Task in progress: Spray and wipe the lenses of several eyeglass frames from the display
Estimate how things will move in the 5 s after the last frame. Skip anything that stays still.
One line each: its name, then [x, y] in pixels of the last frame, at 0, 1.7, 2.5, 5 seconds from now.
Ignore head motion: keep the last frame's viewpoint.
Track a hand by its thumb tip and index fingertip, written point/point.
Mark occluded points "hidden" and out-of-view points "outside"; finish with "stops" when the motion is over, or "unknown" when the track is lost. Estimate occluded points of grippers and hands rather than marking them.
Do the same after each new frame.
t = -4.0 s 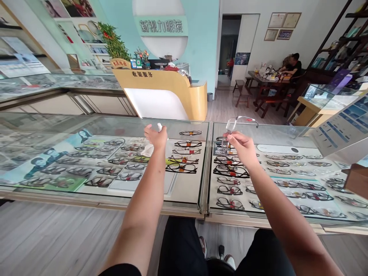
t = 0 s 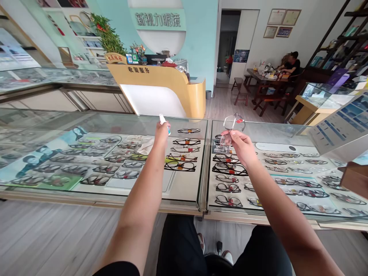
beige cleaning cloth: [147, 146] [136, 134] [214, 141] [218, 149]
left hand: [170, 123]/[168, 123] [145, 118]/[147, 125] [208, 149]/[196, 145] [216, 139]/[218, 141]

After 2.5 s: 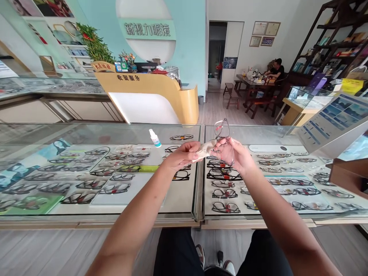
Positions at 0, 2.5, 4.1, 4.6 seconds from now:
beige cleaning cloth: [205, 150] [210, 157] stops
left hand: [200, 156]/[189, 153] [209, 145]/[212, 147] [217, 156]/[215, 153] [214, 147]/[214, 146]
right hand: [228, 138]/[221, 145] [220, 139]/[213, 141] [215, 140]/[208, 144] [214, 142]/[206, 144]

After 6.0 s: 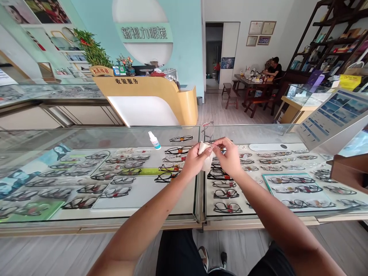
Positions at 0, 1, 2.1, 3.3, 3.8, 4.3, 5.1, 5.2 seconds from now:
clear-framed eyeglasses: [208, 136] [209, 137] [212, 137] [215, 138] [216, 137] [215, 138] [211, 144] [209, 146]
beige cleaning cloth: [205, 155] [205, 153] [206, 151] [210, 160] [210, 160] [209, 159] [200, 147] [200, 147]
left hand: [215, 148]/[210, 149] [214, 148]/[207, 149] [218, 154]/[210, 149] [218, 154]/[217, 152] [213, 152]/[216, 154] [213, 149]/[210, 155] [194, 134]/[201, 138] [194, 134]/[202, 138]
right hand: [213, 145]/[213, 147] [210, 145]/[212, 148] [212, 143]/[215, 149] [214, 140]/[211, 144] [217, 140]/[212, 144] [215, 143]/[209, 146] [213, 145]/[210, 152] [211, 147]/[208, 154]

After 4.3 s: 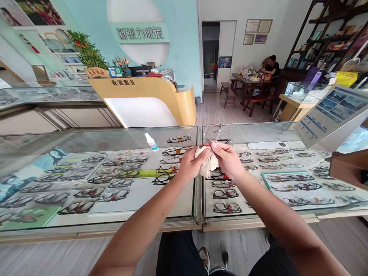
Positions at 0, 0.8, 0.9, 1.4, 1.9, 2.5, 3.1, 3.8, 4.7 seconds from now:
clear-framed eyeglasses: [212, 138] [208, 145] [206, 147] [203, 149] [204, 151] [205, 150] [201, 155] [205, 150] [202, 155]
beige cleaning cloth: [206, 160] [197, 148] [198, 147] [197, 149] [198, 150] [199, 150] [197, 151] [198, 150] [198, 153]
left hand: [210, 150]/[208, 156] [191, 135]/[199, 138] [190, 135]/[200, 138] [195, 138]/[199, 146] [202, 149]/[202, 144] [206, 149]/[203, 146] [197, 140]/[196, 153] [202, 150]/[202, 142] [202, 143]/[200, 152]
right hand: [212, 143]/[206, 146] [210, 145]/[207, 153] [208, 148]/[206, 154] [204, 151]/[200, 160] [207, 149]/[204, 156] [207, 150]/[204, 159] [202, 157]/[200, 165] [207, 149]/[204, 158] [203, 154]/[201, 164]

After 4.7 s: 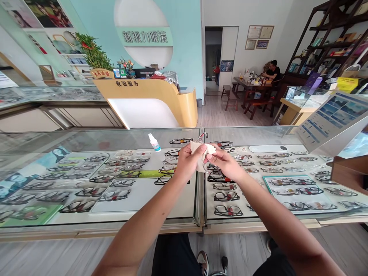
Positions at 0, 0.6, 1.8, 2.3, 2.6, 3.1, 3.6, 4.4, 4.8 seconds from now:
clear-framed eyeglasses: [206, 156] [205, 153] [205, 148] [205, 150] [209, 152] [208, 145] [222, 137] [214, 137] [208, 148]
beige cleaning cloth: [201, 154] [201, 153] [201, 152] [202, 153] [203, 150] [190, 144] [119, 147] [127, 163] [127, 163]
left hand: [207, 144]/[203, 153] [201, 140]/[202, 153] [206, 145]/[206, 150] [202, 141]/[203, 152] [211, 151]/[206, 146] [183, 130]/[184, 141] [129, 146]/[119, 143] [201, 146]/[188, 126] [212, 152]/[204, 134]
right hand: [207, 155]/[204, 165] [206, 155]/[204, 164] [208, 151]/[207, 162] [209, 153]/[208, 162] [211, 150]/[210, 160] [212, 149]/[210, 158] [226, 138]/[222, 143] [220, 141]/[218, 150] [216, 148]/[216, 157]

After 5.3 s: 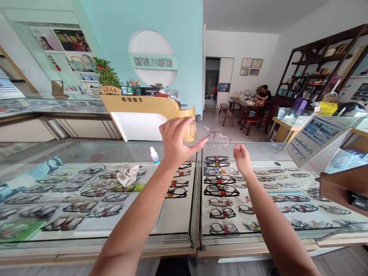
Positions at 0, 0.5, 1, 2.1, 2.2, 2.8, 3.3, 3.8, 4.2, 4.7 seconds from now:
clear-framed eyeglasses: [210, 136] [206, 116] [207, 116] [215, 111] stops
left hand: [205, 139]/[192, 119] [201, 124]/[172, 94] [203, 125]/[173, 100] [212, 126]/[186, 95] [212, 126]/[183, 94] [207, 122]/[186, 95] [209, 123]/[190, 101] [206, 122]/[189, 102] [206, 122]/[190, 101] [206, 122]/[187, 99]
right hand: [237, 142]/[235, 150] [222, 141]/[226, 144] [222, 136]/[238, 106] [228, 125]/[239, 100] [228, 125]/[239, 99] [227, 126]/[237, 98] [229, 126]/[239, 96] [228, 125]/[238, 98] stops

